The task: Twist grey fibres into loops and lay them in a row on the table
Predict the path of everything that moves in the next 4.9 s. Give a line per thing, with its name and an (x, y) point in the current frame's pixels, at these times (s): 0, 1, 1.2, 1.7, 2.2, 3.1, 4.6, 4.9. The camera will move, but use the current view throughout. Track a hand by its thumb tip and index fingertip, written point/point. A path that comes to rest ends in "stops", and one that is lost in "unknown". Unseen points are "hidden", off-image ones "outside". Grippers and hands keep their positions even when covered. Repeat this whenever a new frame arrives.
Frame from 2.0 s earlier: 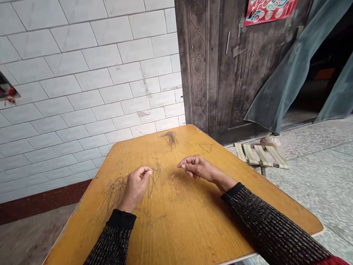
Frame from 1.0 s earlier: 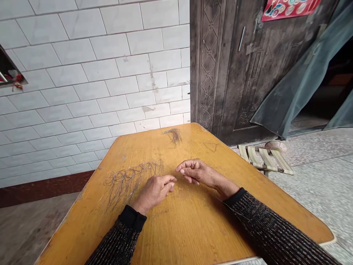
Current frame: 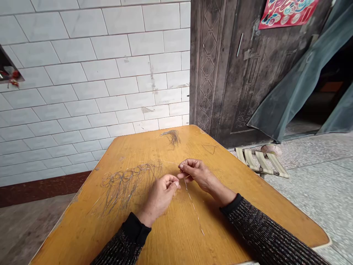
thin grey fibre strand: (184, 177) (182, 178) (186, 177) (186, 178) (188, 177) (190, 177) (194, 173) (194, 172)
left hand: (177, 182)/(178, 183) (184, 189)/(190, 192) (185, 188)/(190, 193) (185, 190)/(192, 194) (186, 188)/(189, 192) (187, 194)/(191, 195) (193, 198)/(195, 207) (192, 199)/(193, 204)
right hand: (178, 165)/(181, 170) (178, 171)/(181, 177) (179, 170)/(182, 175) (180, 170)/(181, 173) (182, 166)/(184, 170) (184, 164)/(187, 169) (188, 160)/(192, 164) (190, 159)/(192, 163)

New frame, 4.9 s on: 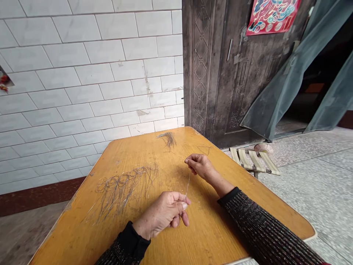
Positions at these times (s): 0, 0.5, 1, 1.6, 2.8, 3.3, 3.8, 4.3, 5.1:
thin grey fibre strand: (190, 174) (190, 173) (186, 180) (183, 180) (179, 170) (172, 143) (171, 141) hidden hidden
left hand: (188, 201)/(189, 206) (190, 205)/(188, 212) (162, 173)/(161, 171) (159, 172)/(158, 173) (155, 174)/(157, 171) (193, 222)/(190, 223) unknown
right hand: (185, 161)/(188, 165) (185, 160)/(188, 164) (177, 168)/(180, 172) (173, 174)/(175, 176) (175, 168)/(177, 171) (173, 143)/(173, 145) (169, 139)/(170, 139) (167, 146)/(167, 147) (162, 168)/(160, 168)

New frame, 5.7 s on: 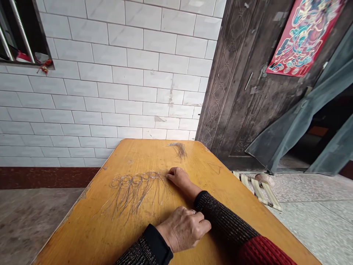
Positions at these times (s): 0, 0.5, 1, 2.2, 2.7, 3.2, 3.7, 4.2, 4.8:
thin grey fibre strand: (167, 178) (182, 178) (188, 184) (192, 186) (199, 197) (214, 210) (223, 215) (215, 211) (206, 203)
left hand: (200, 230)/(203, 231) (195, 204)/(201, 205) (184, 185)/(182, 186) (186, 186)/(185, 186) (188, 198)/(190, 188) (191, 198)/(193, 199) (190, 199)/(191, 204) (190, 195)/(190, 202) (181, 190)/(185, 188)
right hand: (169, 176)/(169, 178) (180, 173)/(184, 178) (190, 179)/(190, 187) (195, 183)/(193, 188) (195, 186)/(193, 192) (203, 191)/(196, 195) (205, 197)/(199, 201) (200, 194)/(195, 197) (197, 188)/(190, 189)

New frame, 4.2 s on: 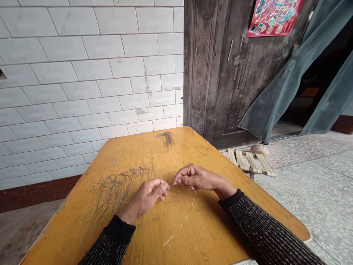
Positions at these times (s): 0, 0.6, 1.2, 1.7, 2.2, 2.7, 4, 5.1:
thin grey fibre strand: (194, 197) (185, 191) (186, 197) (178, 190) (180, 195) (181, 196) (167, 188) (172, 180)
left hand: (167, 186)/(169, 193) (159, 183)/(165, 179) (163, 188)/(167, 191) (155, 181)/(158, 184) (153, 183)/(161, 186) (162, 184)/(167, 187) (159, 182)/(163, 183) (172, 185)/(172, 186)
right hand: (178, 183)/(175, 187) (175, 177)/(170, 179) (172, 185)/(171, 189) (171, 183)/(172, 184) (171, 186)/(169, 189) (170, 188)/(168, 192) (166, 184)/(164, 191) (169, 175)/(166, 180)

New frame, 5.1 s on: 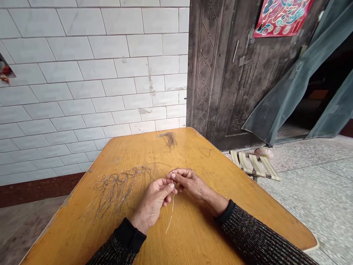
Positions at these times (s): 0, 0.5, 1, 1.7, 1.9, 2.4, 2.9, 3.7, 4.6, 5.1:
thin grey fibre strand: (174, 180) (175, 182) (174, 181) (176, 180) (180, 177) (182, 176) (183, 176) (185, 172) (187, 170) (183, 172)
left hand: (175, 185)/(174, 187) (175, 186)/(176, 187) (174, 190)/(178, 196) (176, 191)/(179, 201) (178, 191)/(184, 195) (182, 191)/(186, 191) (185, 196)/(186, 198) (184, 194)/(186, 199) (181, 190)/(185, 192) (176, 191)/(181, 189)
right hand: (171, 175)/(168, 180) (172, 171)/(173, 180) (172, 173)/(178, 186) (174, 174)/(179, 185) (176, 170)/(180, 181) (180, 164)/(182, 176) (180, 165)/(182, 176) (184, 161)/(185, 172) (186, 159)/(187, 169) (181, 163)/(182, 174)

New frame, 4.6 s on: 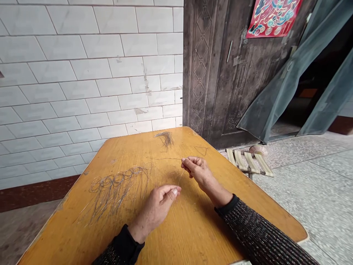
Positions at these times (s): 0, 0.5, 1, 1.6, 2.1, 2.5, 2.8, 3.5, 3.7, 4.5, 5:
thin grey fibre strand: (184, 169) (179, 172) (178, 174) (179, 174) (182, 172) (187, 170) (189, 170) (187, 172) (182, 176) (179, 181) (177, 182)
left hand: (177, 190)/(182, 192) (173, 191)/(178, 189) (168, 196)/(177, 194) (171, 196)/(178, 198) (182, 195)/(187, 201) (187, 205)/(191, 212) (188, 205)/(192, 215) (162, 178)/(162, 175) (159, 174)/(160, 171) (151, 170)/(152, 174) (153, 171)/(151, 173)
right hand: (182, 159)/(183, 169) (177, 163)/(179, 174) (176, 165)/(177, 176) (177, 165)/(178, 175) (180, 161)/(181, 171) (184, 156)/(185, 166) (186, 155)/(187, 164) (185, 156)/(186, 166) (179, 163)/(181, 173) (174, 169)/(178, 179) (172, 171)/(175, 182)

